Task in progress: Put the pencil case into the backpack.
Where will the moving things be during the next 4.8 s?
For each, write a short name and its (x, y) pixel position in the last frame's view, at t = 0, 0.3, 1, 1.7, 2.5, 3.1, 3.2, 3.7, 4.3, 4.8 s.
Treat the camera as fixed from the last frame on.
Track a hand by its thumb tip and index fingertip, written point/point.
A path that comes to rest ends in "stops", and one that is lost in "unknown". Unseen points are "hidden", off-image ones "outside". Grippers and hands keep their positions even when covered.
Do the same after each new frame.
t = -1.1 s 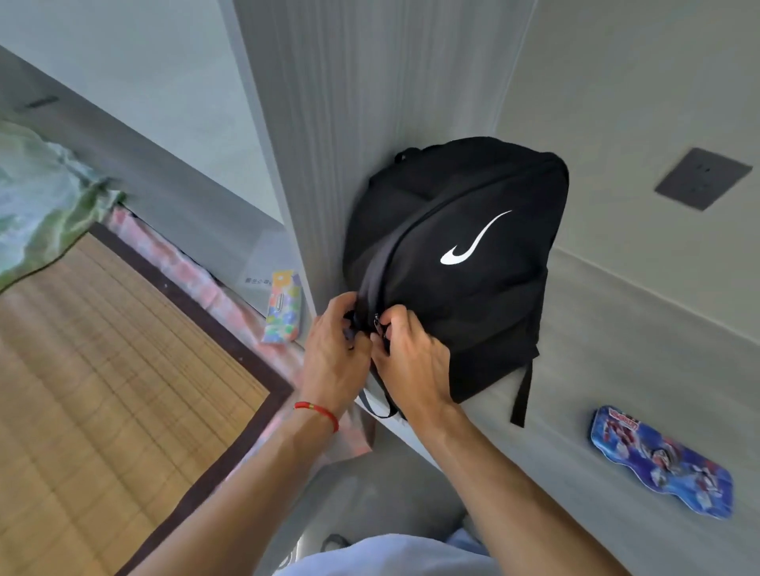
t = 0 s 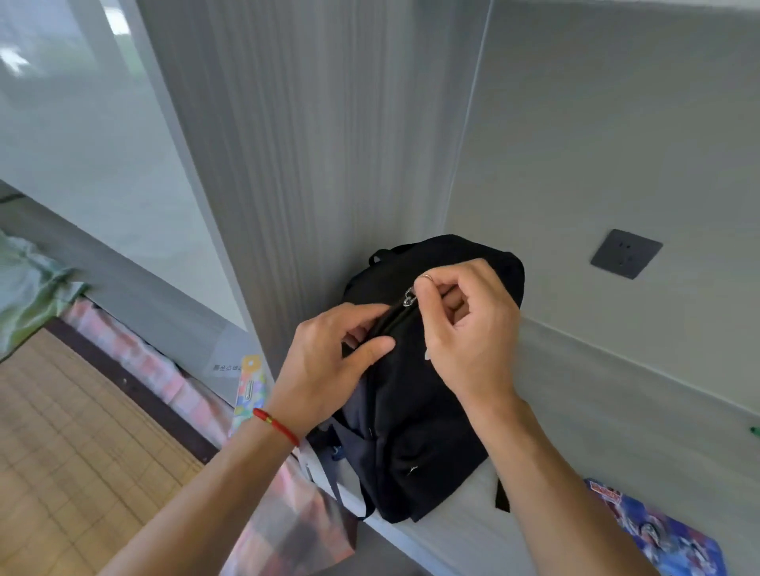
black Nike backpack: (418, 382) (424, 381) (424, 381) (411, 379) (411, 371) (414, 386) (448, 399) (404, 354) stops
blue cartoon pencil case: (659, 537) (659, 537) (659, 537) (659, 537) (659, 537) (659, 537) (659, 537) (649, 530) (644, 502) (626, 444)
left hand: (391, 339)/(396, 311) (434, 309)/(434, 295) (446, 270)/(451, 273) (446, 228)/(443, 239) (443, 229)/(442, 234) (454, 263)/(480, 249) (488, 275)/(510, 273) (589, 490)/(608, 487) (605, 487)/(609, 462) (602, 439)/(590, 414)
right hand: (428, 277)/(426, 287) (488, 262)/(488, 267) (529, 242)/(527, 254) (525, 289)/(515, 296) (491, 368)/(486, 365) (502, 442)/(489, 424) (521, 443)/(505, 430) outside/(650, 521) (660, 523)/(644, 495) (640, 469)/(618, 437)

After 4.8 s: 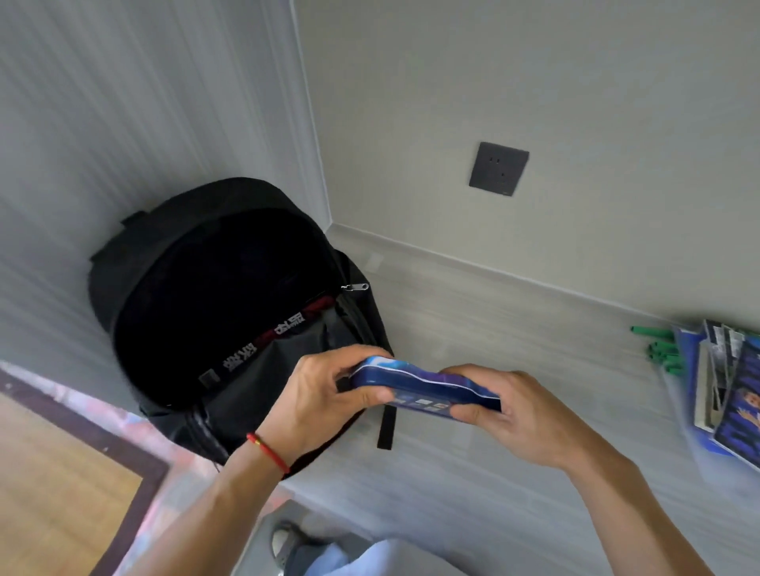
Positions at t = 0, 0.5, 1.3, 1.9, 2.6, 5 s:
black Nike backpack: (243, 321) (243, 321) (243, 321) (243, 321) (254, 335) (253, 335)
blue cartoon pencil case: (424, 388) (259, 343) (257, 342) (235, 334) (184, 299) hidden
left hand: (394, 389)/(394, 362) (258, 352)/(254, 313) (253, 364)/(245, 340) (254, 355)/(242, 331) (247, 336)/(234, 344) (237, 347)/(210, 325)
right hand: (450, 406)/(433, 378) (332, 358)/(320, 334) (359, 354)/(350, 323) (311, 341)/(296, 307) (255, 296)/(244, 287) (257, 334)/(243, 304)

